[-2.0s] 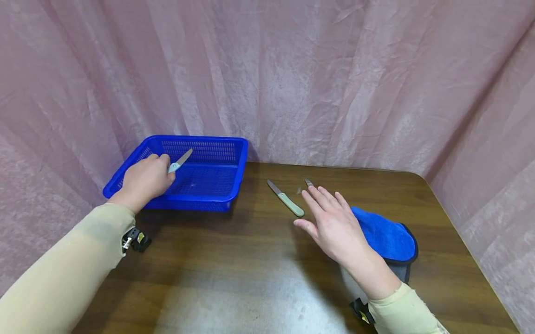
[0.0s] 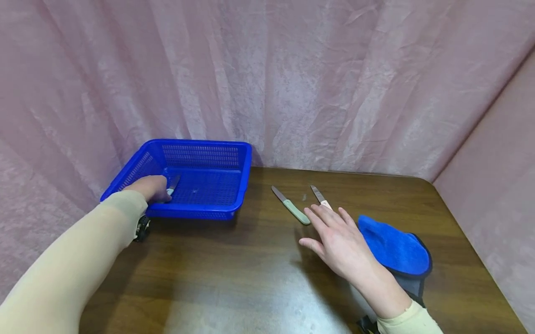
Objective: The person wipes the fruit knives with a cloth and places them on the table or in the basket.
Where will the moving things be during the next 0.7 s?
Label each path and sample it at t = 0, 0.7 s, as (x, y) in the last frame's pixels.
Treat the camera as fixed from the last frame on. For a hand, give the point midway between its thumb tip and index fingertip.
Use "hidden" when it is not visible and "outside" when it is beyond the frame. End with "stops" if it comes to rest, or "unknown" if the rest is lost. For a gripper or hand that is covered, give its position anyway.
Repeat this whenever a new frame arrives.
left hand: (164, 198) (178, 170)
right hand: (300, 225) (316, 224)

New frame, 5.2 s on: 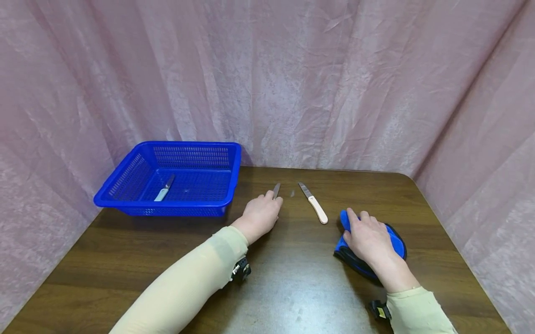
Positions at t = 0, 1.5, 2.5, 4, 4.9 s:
fruit knife with green handle: (274, 197) (272, 202) (262, 205) stops
blue cloth with black trim: (370, 245) (355, 238) (328, 233) (308, 228) (318, 224)
left hand: (274, 209) (262, 205) (251, 212) stops
right hand: (344, 220) (328, 207) (298, 202) (275, 207) (287, 197)

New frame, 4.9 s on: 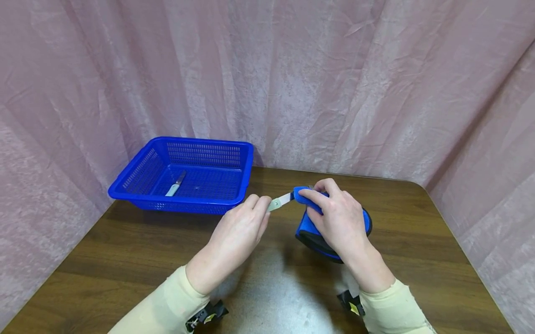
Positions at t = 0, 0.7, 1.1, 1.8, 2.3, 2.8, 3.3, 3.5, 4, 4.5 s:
blue cloth with black trim: (331, 228) (343, 227) (332, 230) (325, 235) (328, 234) (333, 233) (340, 229) (344, 228) (337, 230) (329, 235)
right hand: (300, 200) (315, 195) (300, 202) (290, 211) (295, 207) (300, 204) (308, 198) (313, 196) (306, 199) (295, 206)

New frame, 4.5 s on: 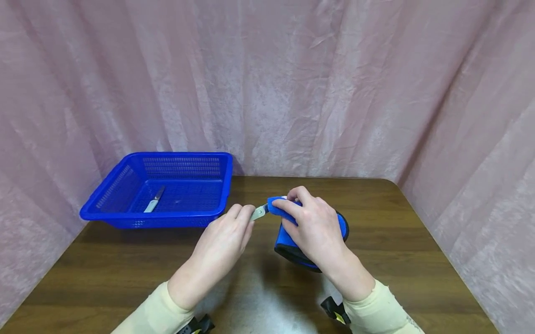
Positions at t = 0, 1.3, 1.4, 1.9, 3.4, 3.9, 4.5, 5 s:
fruit knife with green handle: (259, 212) (253, 203) (255, 203) (256, 206) (256, 203) (252, 203) (257, 202) (260, 205)
blue cloth with black trim: (308, 236) (315, 222) (309, 227) (302, 230) (322, 218) (323, 218) (318, 221) (306, 229)
left hand: (250, 216) (246, 207) (247, 208) (249, 209) (245, 209) (239, 204) (250, 205) (253, 208)
right hand: (275, 210) (284, 198) (276, 204) (269, 208) (295, 188) (295, 188) (288, 193) (274, 206)

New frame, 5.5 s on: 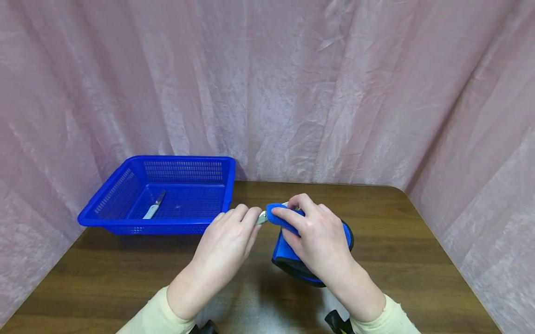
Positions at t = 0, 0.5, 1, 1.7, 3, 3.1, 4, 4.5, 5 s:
blue cloth with black trim: (309, 246) (315, 242) (321, 236) (330, 232) (308, 247) (308, 247) (318, 238) (326, 232) (331, 237)
right hand: (275, 219) (281, 215) (288, 208) (299, 201) (273, 220) (273, 221) (285, 210) (295, 203) (301, 203)

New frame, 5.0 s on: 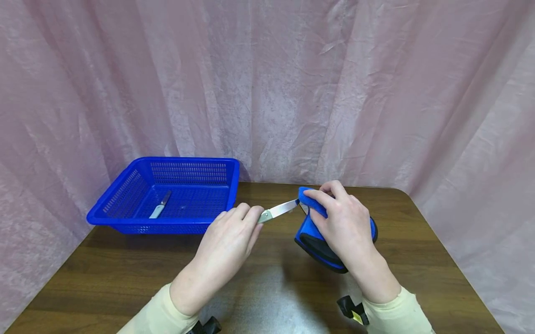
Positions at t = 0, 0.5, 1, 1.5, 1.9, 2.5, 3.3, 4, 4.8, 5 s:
fruit knife with green handle: (266, 216) (265, 216) (265, 217) (266, 217) (266, 217) (265, 216) (265, 214) (261, 212) (225, 208) (216, 204)
blue cloth with black trim: (335, 232) (325, 237) (311, 248) (313, 246) (317, 243) (324, 237) (332, 232) (352, 239) (374, 257) (376, 258)
left hand: (258, 220) (258, 219) (260, 221) (260, 222) (258, 222) (257, 220) (256, 219) (252, 216) (217, 213) (209, 208)
right hand: (306, 200) (293, 207) (277, 220) (279, 219) (284, 214) (293, 207) (302, 201) (321, 208) (341, 226) (343, 227)

